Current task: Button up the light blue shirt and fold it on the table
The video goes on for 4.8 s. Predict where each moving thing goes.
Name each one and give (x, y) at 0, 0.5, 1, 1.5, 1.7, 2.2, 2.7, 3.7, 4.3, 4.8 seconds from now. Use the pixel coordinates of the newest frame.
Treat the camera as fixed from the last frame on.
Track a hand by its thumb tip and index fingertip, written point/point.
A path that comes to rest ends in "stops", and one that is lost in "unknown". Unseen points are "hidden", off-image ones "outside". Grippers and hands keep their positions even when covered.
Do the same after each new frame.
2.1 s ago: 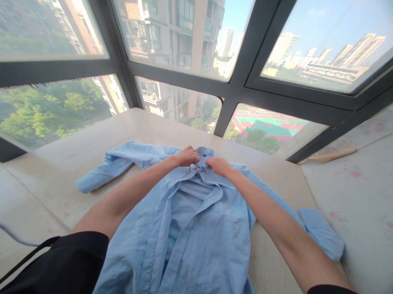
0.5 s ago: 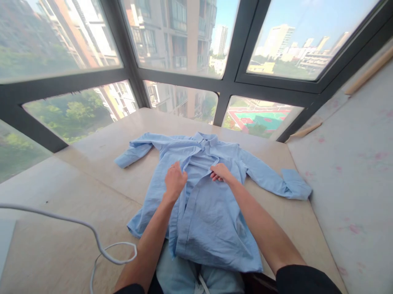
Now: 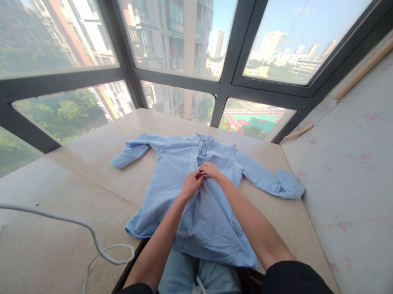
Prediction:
left hand: (199, 178)/(202, 176) (154, 200)/(150, 190) (139, 231)/(151, 215) (139, 216)/(140, 206) (121, 220)/(121, 211) (141, 218)/(135, 209) (123, 218)/(126, 208) (185, 223)/(184, 215) (184, 222)/(184, 225) (187, 227)/(186, 218)
right hand: (198, 168)/(198, 169) (205, 217)/(200, 205) (244, 216)/(241, 210) (242, 224)/(240, 215) (251, 220)/(249, 213) (242, 218)/(242, 211) (248, 213)/(248, 215) (222, 213)/(216, 212) (198, 222)/(192, 224) (193, 229)/(186, 227)

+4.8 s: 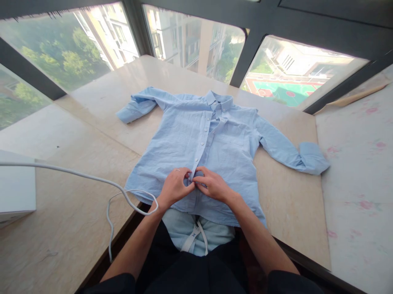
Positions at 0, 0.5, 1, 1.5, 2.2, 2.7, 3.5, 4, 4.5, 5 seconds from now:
left hand: (192, 182)/(192, 175) (184, 175)/(187, 175) (191, 186)/(192, 176) (197, 184)/(195, 176) (197, 179)/(197, 182) (194, 180)/(196, 183) (196, 178)/(195, 183) (197, 178)/(196, 183) stops
right hand: (197, 184)/(191, 182) (200, 185)/(192, 185) (208, 177)/(202, 179) (213, 180)/(206, 182) (208, 183)/(202, 183) (204, 183)/(200, 186) (205, 182)/(198, 183) stops

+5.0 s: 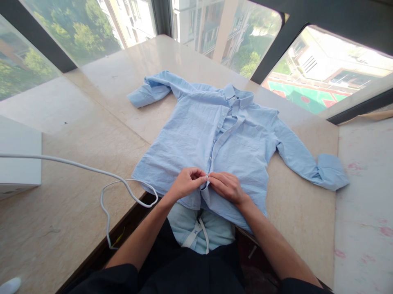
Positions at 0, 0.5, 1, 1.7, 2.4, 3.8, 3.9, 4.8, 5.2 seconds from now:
left hand: (209, 179)/(207, 179) (208, 177)/(206, 180) (207, 177)/(205, 181) (206, 181)/(208, 181) (205, 186)/(208, 180) (204, 180)/(208, 178) stops
right hand: (211, 183)/(205, 181) (213, 184)/(207, 183) (212, 183)/(206, 182) (212, 183)/(206, 182) (211, 183)/(207, 180) (212, 177)/(206, 176) (212, 177)/(206, 176) (213, 179)/(210, 175) (213, 179)/(210, 175)

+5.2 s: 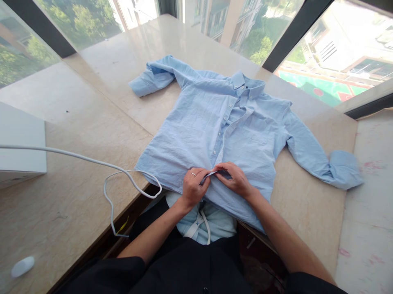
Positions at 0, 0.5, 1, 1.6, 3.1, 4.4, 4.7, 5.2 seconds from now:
left hand: (208, 176)/(212, 173) (208, 175)/(212, 173) (208, 175)/(211, 173) (207, 176)/(211, 174) (208, 174)/(208, 173) (205, 172)/(200, 181) (169, 155)/(161, 148) (159, 147)/(154, 142)
right hand: (216, 174)/(214, 168) (217, 172)/(214, 166) (217, 172)/(213, 168) (217, 171)/(211, 164) (211, 171)/(212, 178) (220, 174)/(218, 177) (269, 182)/(269, 177) (262, 194)/(259, 189)

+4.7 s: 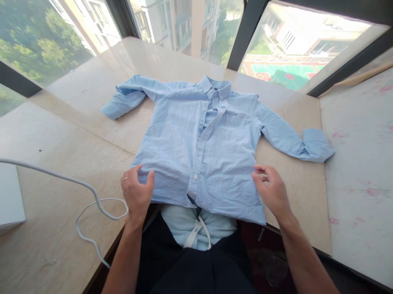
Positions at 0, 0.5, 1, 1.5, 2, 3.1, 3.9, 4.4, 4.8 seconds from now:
left hand: (153, 170)/(145, 166) (142, 164)/(137, 160) (139, 164)/(139, 162) (136, 165)/(137, 163) (174, 170)/(175, 163) (195, 161)/(197, 161) (199, 158)/(202, 161) stops
right hand: (252, 174)/(252, 168) (250, 186)/(248, 182) (247, 184)/(246, 187) (269, 188)/(269, 192) (230, 176)/(226, 169) (204, 158)/(193, 154) (206, 162)/(201, 162) stops

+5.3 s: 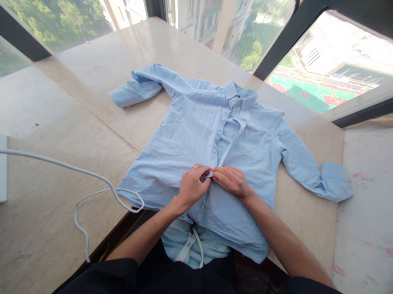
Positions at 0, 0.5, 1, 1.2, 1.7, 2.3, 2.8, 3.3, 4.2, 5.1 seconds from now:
left hand: (206, 178)/(212, 171) (206, 175)/(213, 171) (208, 175)/(212, 170) (207, 173)/(212, 171) (207, 173)/(211, 170) (207, 173)/(211, 171) (208, 172)/(210, 172) (208, 172)/(211, 173) (207, 170)/(207, 174) (209, 184)/(212, 167)
right hand: (215, 178)/(210, 176) (215, 176)/(211, 175) (214, 174)/(212, 173) (214, 173)/(212, 172) (216, 173)/(210, 171) (217, 172)/(211, 166) (215, 175)/(211, 172) (211, 175)/(211, 175) (210, 173)/(211, 177) (243, 188)/(247, 174)

